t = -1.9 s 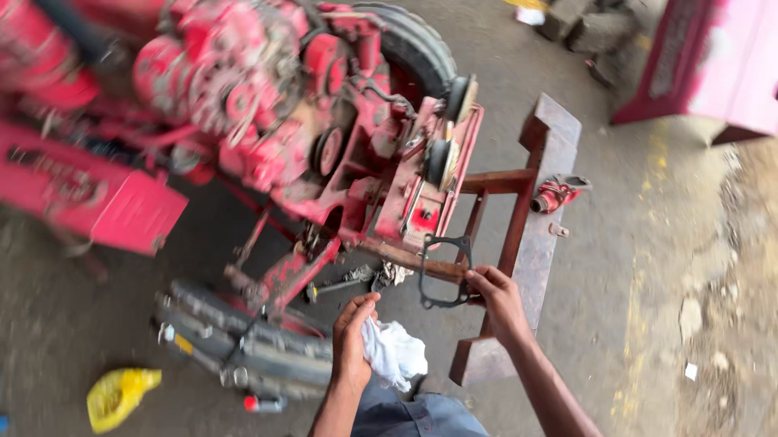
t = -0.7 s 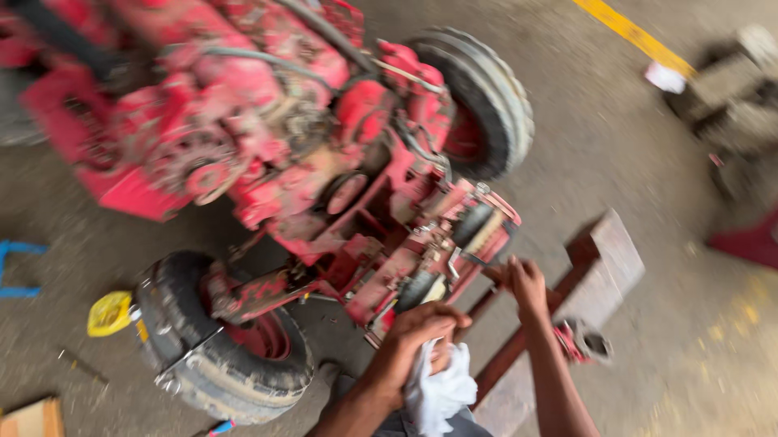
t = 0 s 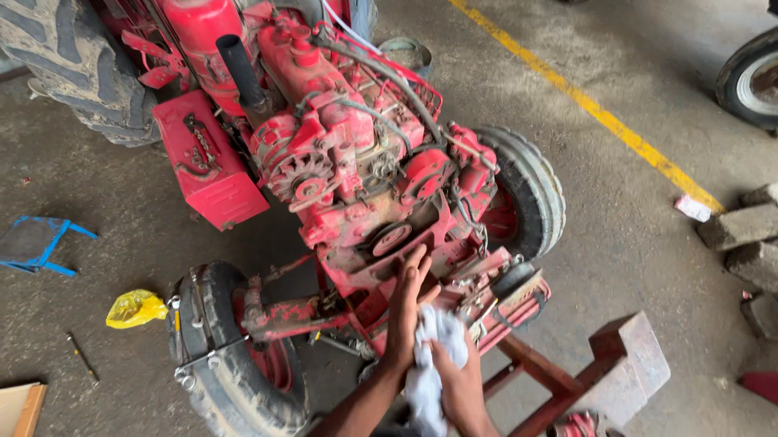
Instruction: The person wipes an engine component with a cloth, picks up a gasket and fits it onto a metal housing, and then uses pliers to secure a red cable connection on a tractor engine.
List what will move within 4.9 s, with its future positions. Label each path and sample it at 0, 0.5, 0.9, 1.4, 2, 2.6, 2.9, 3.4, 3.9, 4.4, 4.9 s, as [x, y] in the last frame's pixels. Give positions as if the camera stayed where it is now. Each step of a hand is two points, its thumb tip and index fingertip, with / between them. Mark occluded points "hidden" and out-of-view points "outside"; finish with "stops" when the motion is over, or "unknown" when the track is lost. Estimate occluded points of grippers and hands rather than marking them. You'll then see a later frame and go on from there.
white cloth: [434, 358] [399, 276] [428, 331] [336, 347] [158, 349] [208, 318] [224, 326] [228, 318] [176, 285] [218, 370] [196, 364]
red-handled pliers: [201, 140] [201, 140] [201, 140] [201, 140] [201, 140] [201, 140] [205, 155] [190, 148] [116, 127] [120, 285] [284, 287]
left hand: [410, 272]/[425, 248] [400, 283]/[395, 265] [414, 323]/[418, 299] [314, 305]/[315, 295] [151, 321]/[166, 331] [201, 315]/[213, 311] [220, 324]/[228, 318] [227, 317]/[232, 310] [170, 280]/[165, 259] [233, 338]/[233, 332] [210, 350]/[203, 344]
right hand: [434, 346]/[436, 326] [410, 299]/[399, 292] [426, 251]/[433, 235] [358, 332]/[356, 320] [199, 317]/[201, 303] [261, 161]/[267, 162] [260, 173]/[271, 168] [248, 160]/[255, 159] [230, 150]/[229, 154] [221, 308]/[236, 305] [312, 309]/[319, 298]

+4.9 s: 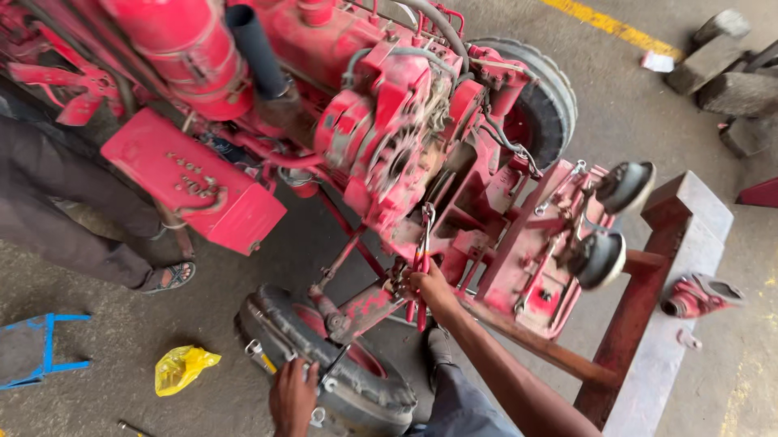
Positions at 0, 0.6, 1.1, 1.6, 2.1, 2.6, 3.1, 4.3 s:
white cloth: [326, 382] [285, 386] [310, 366] [310, 366] [310, 366] [310, 366] [357, 306] outside
red-handled pliers: [424, 259] [473, 229] [547, 238] [645, 96] outside outside outside outside
left hand: [317, 363]/[305, 361] [322, 347]/[311, 334] [498, 276]/[504, 284] [549, 191]/[549, 188] [647, 240]/[656, 238] [429, 308]/[428, 297] [413, 350]/[406, 336] outside
right hand: [410, 279]/[409, 266] [460, 262]/[446, 241] [496, 253]/[482, 234] [564, 162]/[546, 159] [688, 275]/[652, 253] outside outside outside

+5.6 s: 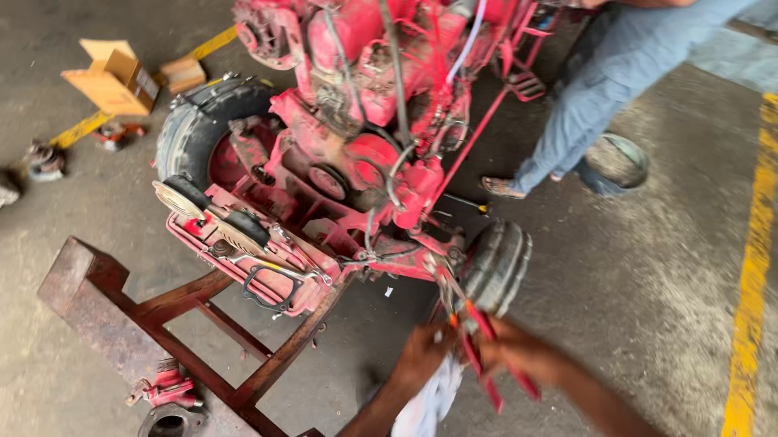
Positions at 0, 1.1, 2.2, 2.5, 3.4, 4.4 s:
white cloth: [430, 398] [384, 76] [388, 77] [388, 62] [385, 86] [342, 129]
red-handled pliers: [468, 322] [408, 141] [406, 134] [403, 132] [412, 133] [377, 149]
left hand: [460, 332]/[459, 342] [412, 145]/[422, 149] [413, 119]/[435, 124] [415, 118]/[433, 129] [415, 142]/[429, 149] [377, 155]/[387, 160]
right hand: [477, 344]/[464, 323] [414, 136]/[420, 136] [434, 150]/[442, 150] [436, 151]/[443, 147] [431, 134]/[438, 138] [381, 160]/[386, 165]

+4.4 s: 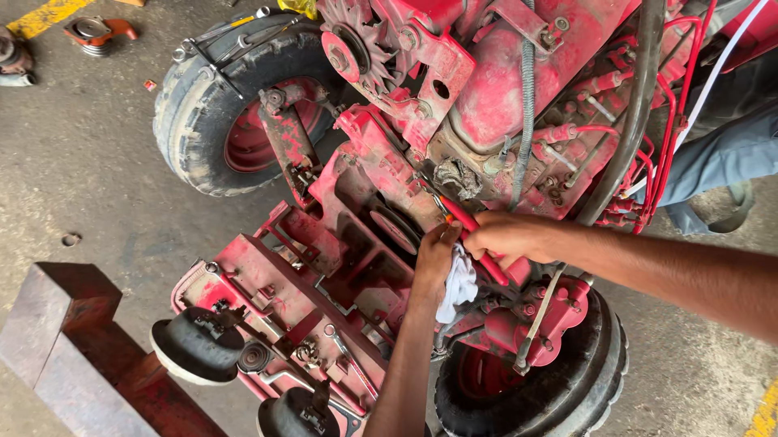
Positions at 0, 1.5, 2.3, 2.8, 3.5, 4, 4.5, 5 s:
white cloth: [458, 282] [475, 287] [476, 284] [465, 278] [415, 337] [438, 336] [454, 314] [476, 290]
red-handled pliers: [459, 218] [445, 207] [447, 205] [453, 206] [425, 261] [447, 255] [463, 228] [471, 217]
left hand: [457, 224]/[466, 226] [451, 210]/[484, 231] [462, 215]/[484, 225] [453, 218]/[473, 221] [431, 281]/[432, 277] [458, 285]/[465, 281] [468, 255]/[459, 243] [479, 238]/[471, 228]
right hand: [472, 253]/[473, 255] [462, 242]/[470, 247] [469, 246]/[463, 236] [467, 239]/[469, 238] [442, 293]/[440, 264] [456, 276]/[448, 281] [472, 253]/[458, 237] [477, 240]/[472, 232]

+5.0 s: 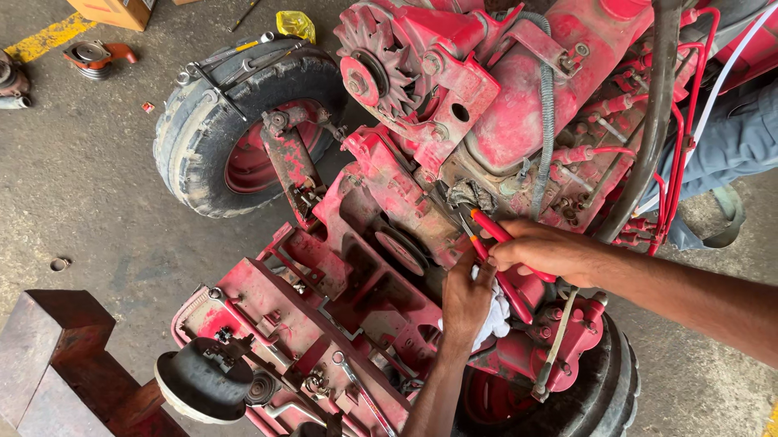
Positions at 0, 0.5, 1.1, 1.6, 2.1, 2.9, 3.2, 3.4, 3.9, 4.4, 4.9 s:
white cloth: [491, 311] [494, 310] [503, 311] [509, 308] [509, 308] [486, 314] [460, 325] [456, 387] [379, 359] [384, 317] [362, 269]
red-handled pliers: [483, 235] [486, 228] [482, 221] [482, 223] [487, 225] [477, 230] [477, 253] [465, 297] [448, 295] [445, 268] [434, 242]
left hand: [492, 258]/[483, 247] [481, 244]/[491, 253] [503, 226]/[499, 236] [505, 227]/[501, 236] [514, 231]/[500, 224] [500, 240]/[490, 239] [474, 267]/[471, 272] [467, 315]/[471, 327] [429, 298]/[425, 297] [424, 256]/[424, 263] [410, 229]/[410, 236]
right hand: [491, 260]/[484, 251] [487, 263]/[496, 275] [507, 262]/[521, 274] [509, 266]/[517, 265] [516, 270]/[518, 266] [508, 275]/[515, 286] [507, 288]/[500, 298] [488, 355]/[476, 343] [479, 351]/[440, 308] [459, 310]/[428, 270] [449, 266]/[419, 237]

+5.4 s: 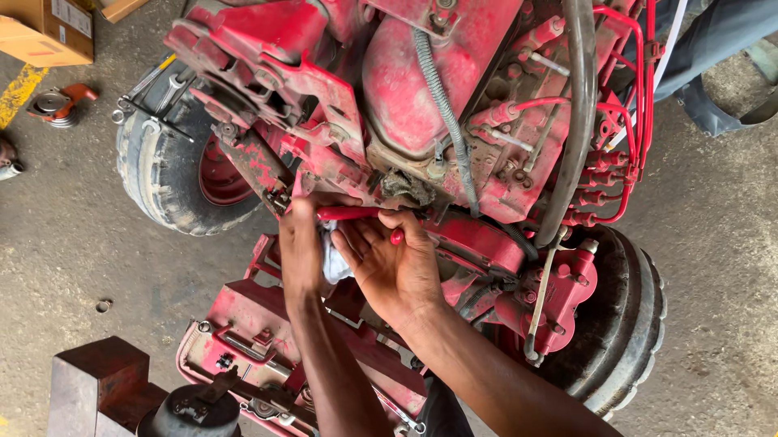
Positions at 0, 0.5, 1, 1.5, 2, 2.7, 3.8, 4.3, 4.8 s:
white cloth: [336, 257] [335, 255] [337, 208] [390, 290] [401, 215] [393, 210] [324, 280] [351, 292] [353, 329]
red-handled pliers: [377, 218] [378, 203] [378, 204] [405, 225] [423, 230] [429, 221] [369, 205] [377, 216] [379, 238]
left hand: [315, 195]/[346, 200] [333, 184]/[344, 184] [390, 213]/[332, 158] [439, 237]/[373, 171] [459, 244]/[402, 177] [451, 238]/[393, 176] [334, 194]/[296, 167] [363, 212]/[309, 170] [348, 229]/[298, 205]
right hand: [388, 217]/[375, 214] [394, 194]/[375, 198] [395, 195]/[370, 184] [409, 204]/[397, 196] [427, 215]/[413, 218] [431, 238]/[427, 224] [350, 186]/[331, 189] [374, 200]/[345, 203] [382, 219]/[359, 220]

